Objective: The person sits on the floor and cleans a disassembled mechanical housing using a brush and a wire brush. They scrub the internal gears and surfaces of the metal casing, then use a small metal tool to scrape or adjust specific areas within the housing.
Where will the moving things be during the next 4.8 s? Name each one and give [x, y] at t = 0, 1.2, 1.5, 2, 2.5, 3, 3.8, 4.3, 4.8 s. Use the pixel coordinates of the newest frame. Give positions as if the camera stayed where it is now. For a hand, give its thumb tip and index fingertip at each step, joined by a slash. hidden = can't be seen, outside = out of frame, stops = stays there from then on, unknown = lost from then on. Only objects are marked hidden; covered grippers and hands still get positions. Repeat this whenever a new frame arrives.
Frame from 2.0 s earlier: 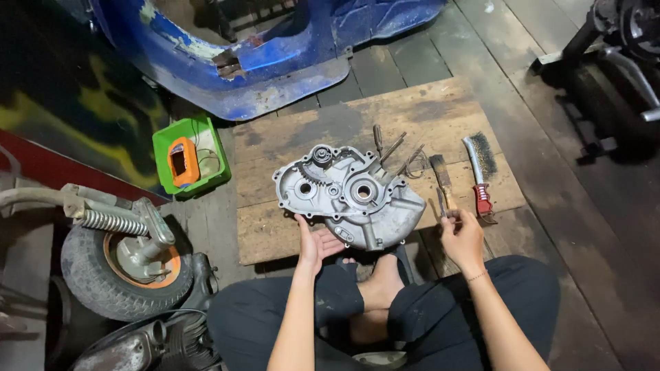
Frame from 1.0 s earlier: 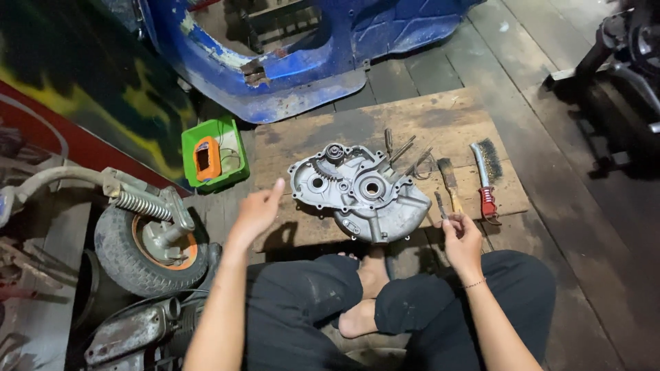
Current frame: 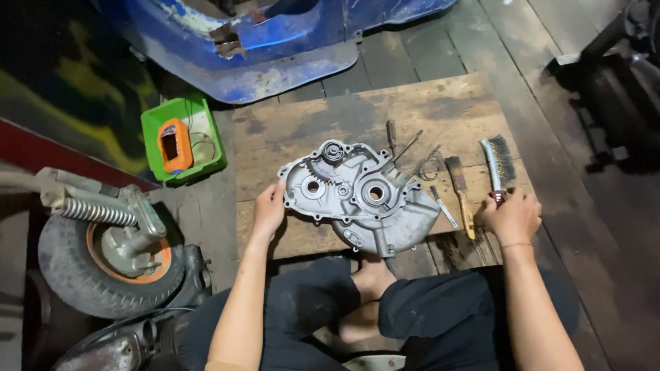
yellow-handled paintbrush: [461, 194] [427, 197] [375, 208] [334, 181] [351, 189] [333, 206] [328, 218] [324, 209] [331, 218]
left hand: [283, 181]/[289, 188] [276, 212]/[288, 216] [277, 209]/[282, 211] [278, 211]/[285, 213] [280, 209]/[287, 212] [279, 208]/[286, 212] [277, 208]/[286, 211] [279, 213]/[288, 218] [280, 212]/[291, 219]
right hand: [488, 201]/[512, 196] [438, 206]/[450, 199] [376, 208]/[376, 201] [333, 178]/[332, 172] [348, 185]/[348, 181] [334, 198]/[336, 193] [329, 223]/[325, 218] [327, 211]/[323, 204] [332, 216]/[327, 211]

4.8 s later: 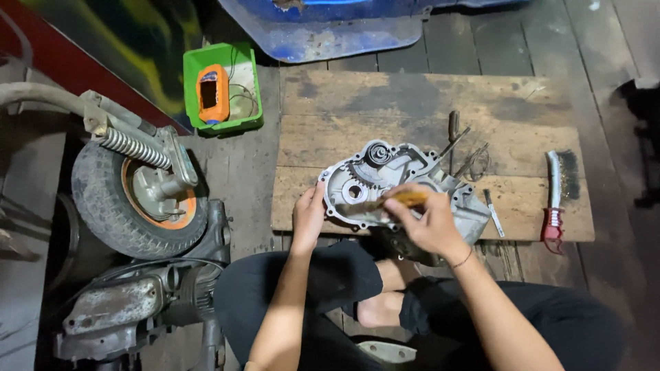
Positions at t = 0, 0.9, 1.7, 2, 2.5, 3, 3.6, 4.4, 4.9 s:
yellow-handled paintbrush: [383, 203] [392, 206] [408, 212] [424, 211] [403, 191] [407, 208] [417, 204] [431, 162] [434, 167]
right hand: [386, 201]/[382, 195] [395, 212]/[395, 207] [414, 208]/[414, 203] [429, 205]/[429, 202] [417, 195]/[414, 191] [411, 209]/[411, 203] [422, 207]/[420, 201] [430, 166]/[426, 162] [433, 167]/[429, 164]

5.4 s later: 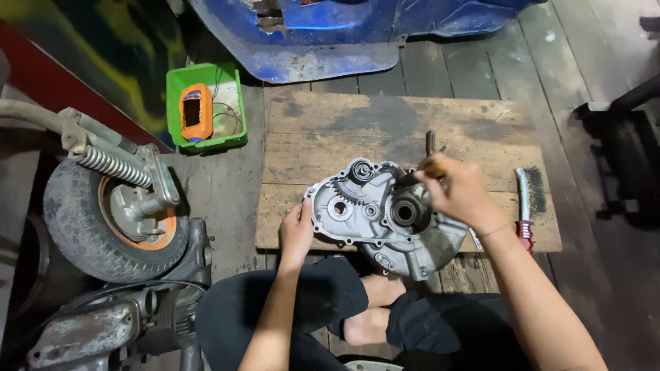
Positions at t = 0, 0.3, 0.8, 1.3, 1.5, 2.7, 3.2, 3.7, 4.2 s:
yellow-handled paintbrush: [420, 175] [382, 180] [405, 167] [404, 189] [410, 191] [391, 202] [393, 209] [386, 224] [377, 211]
right hand: [420, 178]/[419, 176] [391, 186]/[388, 183] [407, 172]/[404, 172] [405, 189]/[402, 185] [415, 187]/[413, 183] [385, 200]/[389, 203] [396, 203]/[396, 205] [387, 223]/[386, 220] [382, 214]/[380, 212]

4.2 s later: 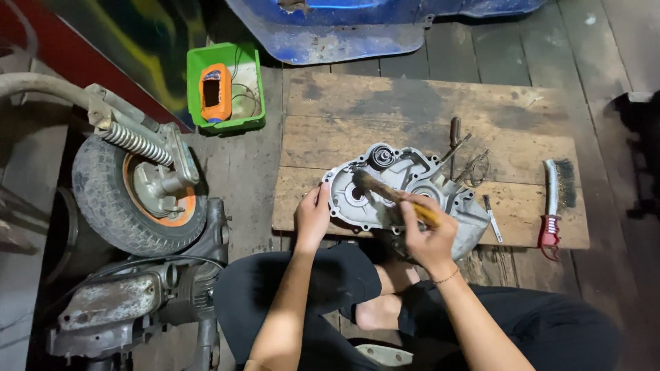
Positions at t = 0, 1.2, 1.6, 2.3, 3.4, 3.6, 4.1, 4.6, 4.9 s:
yellow-handled paintbrush: [397, 198] [388, 201] [385, 183] [371, 203] [380, 198] [396, 188] [393, 177] [387, 182] [382, 174]
left hand: [327, 184]/[332, 190] [316, 181]/[324, 189] [305, 180]/[324, 190] [271, 182]/[305, 178] [266, 183]/[292, 178] stops
right hand: [402, 201]/[400, 199] [393, 201]/[391, 199] [399, 183]/[396, 183] [385, 199]/[383, 200] [398, 195]/[396, 198] [414, 186]/[410, 189] [410, 174]/[406, 175] [406, 177]/[402, 179] [392, 168]/[391, 167]

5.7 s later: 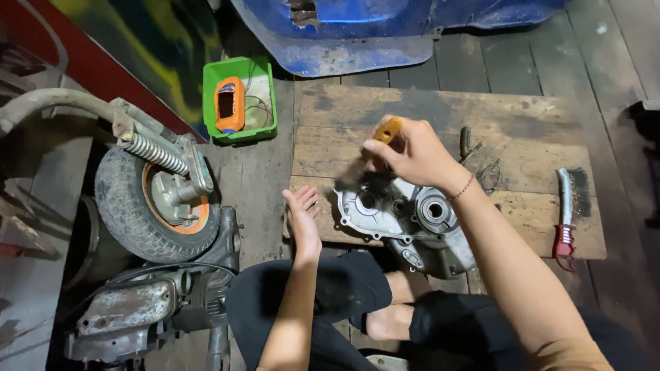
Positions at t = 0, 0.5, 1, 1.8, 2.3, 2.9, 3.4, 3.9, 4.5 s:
yellow-handled paintbrush: [369, 153] [384, 187] [400, 212] [408, 224] [420, 211] [426, 199] [416, 188] [435, 180] [415, 202]
left hand: [283, 191]/[307, 185] [286, 190]/[309, 185] [292, 189]/[314, 186] [294, 188]/[316, 186] [295, 187]/[315, 187] [298, 188]/[319, 186] [300, 187]/[320, 186] stops
right hand: [367, 147]/[374, 150] [376, 187]/[379, 189] [411, 206]/[407, 204] [417, 217]/[410, 215] [435, 211]/[431, 206] [424, 199]/[422, 196] [416, 183]/[414, 180] [438, 176]/[434, 171] [413, 207]/[409, 202]

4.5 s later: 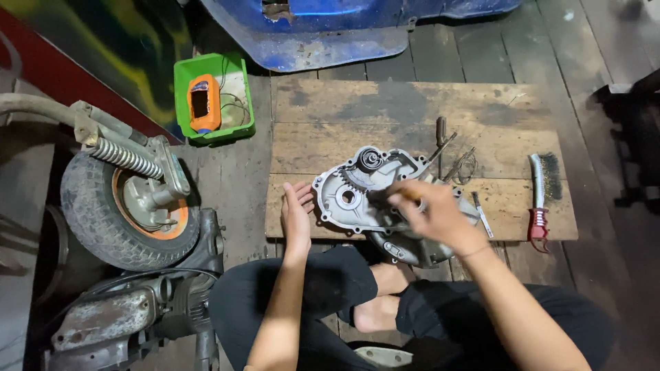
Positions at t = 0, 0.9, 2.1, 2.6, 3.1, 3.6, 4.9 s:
yellow-handled paintbrush: [394, 194] [379, 227] [371, 208] [400, 185] [432, 173] [418, 190] [407, 202]
right hand: [392, 199]/[389, 195] [373, 226]/[370, 222] [378, 207]/[375, 205] [399, 197]/[394, 183] [435, 171]/[429, 166] [426, 189]/[424, 187] [414, 196]/[408, 194]

